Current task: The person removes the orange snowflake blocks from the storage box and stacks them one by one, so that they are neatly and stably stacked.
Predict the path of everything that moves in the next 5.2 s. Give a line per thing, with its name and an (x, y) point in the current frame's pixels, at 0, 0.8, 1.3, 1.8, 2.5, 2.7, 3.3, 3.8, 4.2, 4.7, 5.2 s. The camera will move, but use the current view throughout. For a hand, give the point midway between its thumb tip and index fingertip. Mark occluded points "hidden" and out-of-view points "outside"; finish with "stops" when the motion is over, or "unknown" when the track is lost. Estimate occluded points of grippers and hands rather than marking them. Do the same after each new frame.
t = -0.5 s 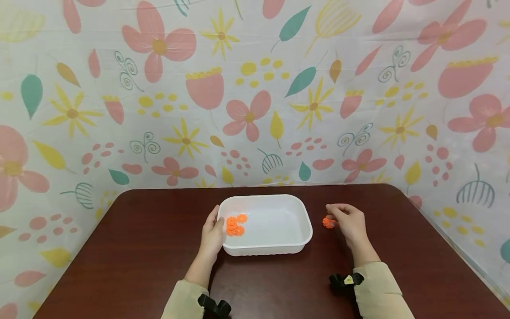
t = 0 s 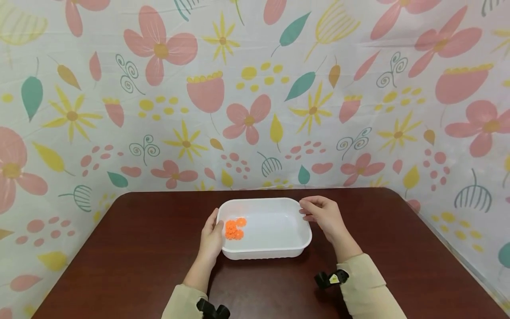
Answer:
right hand: (310, 201) (296, 206) (286, 209) (284, 213) (275, 213) (268, 214) (252, 218) (248, 228) (245, 233) (249, 237) (251, 234)

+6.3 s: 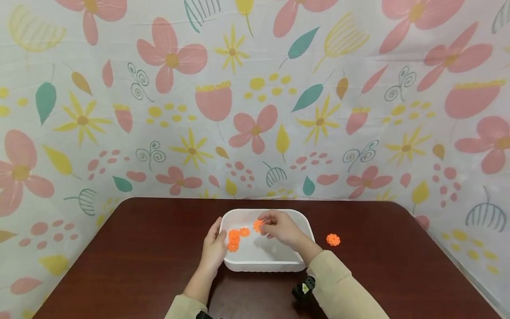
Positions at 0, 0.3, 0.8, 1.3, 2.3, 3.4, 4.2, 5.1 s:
orange snowflake block: (259, 226) (263, 223) (270, 218) (285, 213) (311, 218) (334, 227) (334, 233) (332, 235)
right hand: (267, 223) (271, 220) (280, 216) (295, 211) (321, 215) (343, 224) (347, 228) (346, 232)

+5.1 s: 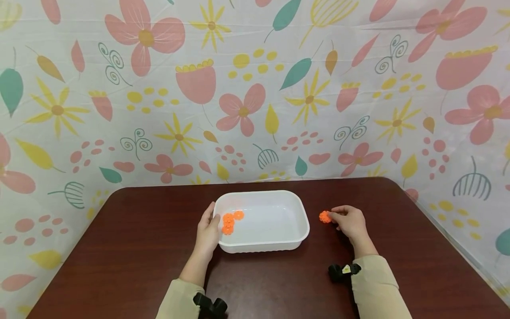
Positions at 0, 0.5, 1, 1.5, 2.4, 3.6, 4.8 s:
right hand: (338, 212) (339, 210) (323, 194) (270, 201) (262, 210) (239, 213) (241, 218)

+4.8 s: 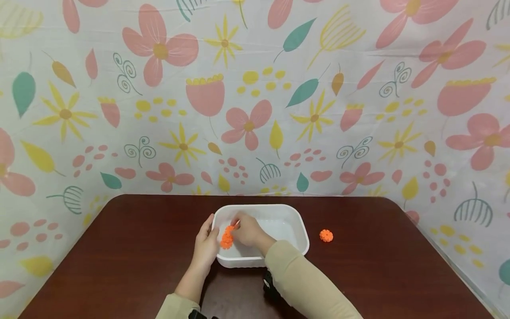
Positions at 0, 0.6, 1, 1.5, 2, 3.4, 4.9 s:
orange snowflake block: (230, 229) (235, 222) (244, 219) (253, 216) (260, 218) (287, 213) (326, 220)
right hand: (241, 230) (244, 221) (254, 217) (263, 215) (271, 216) (299, 212) (337, 218)

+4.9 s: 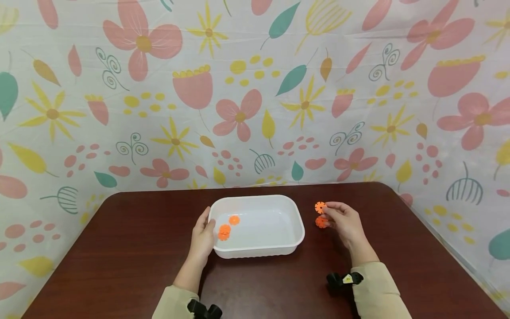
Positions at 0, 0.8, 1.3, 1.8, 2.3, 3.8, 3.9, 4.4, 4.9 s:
orange snowflake block: (320, 207) (326, 211) (326, 216) (324, 218) stops
right hand: (332, 206) (338, 210) (339, 213) (338, 215) (337, 217) (338, 208) (336, 208) (328, 206) (305, 197)

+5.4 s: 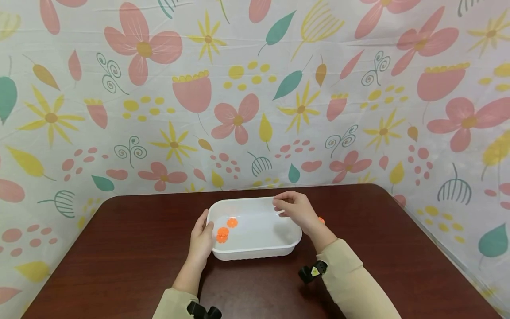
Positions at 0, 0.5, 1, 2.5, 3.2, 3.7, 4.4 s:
orange snowflake block: (223, 232) (223, 232) (223, 232) (223, 232) (223, 229) (224, 229) (232, 215)
right hand: (282, 201) (266, 205) (251, 207) (236, 224) (232, 228) (236, 228) (240, 213)

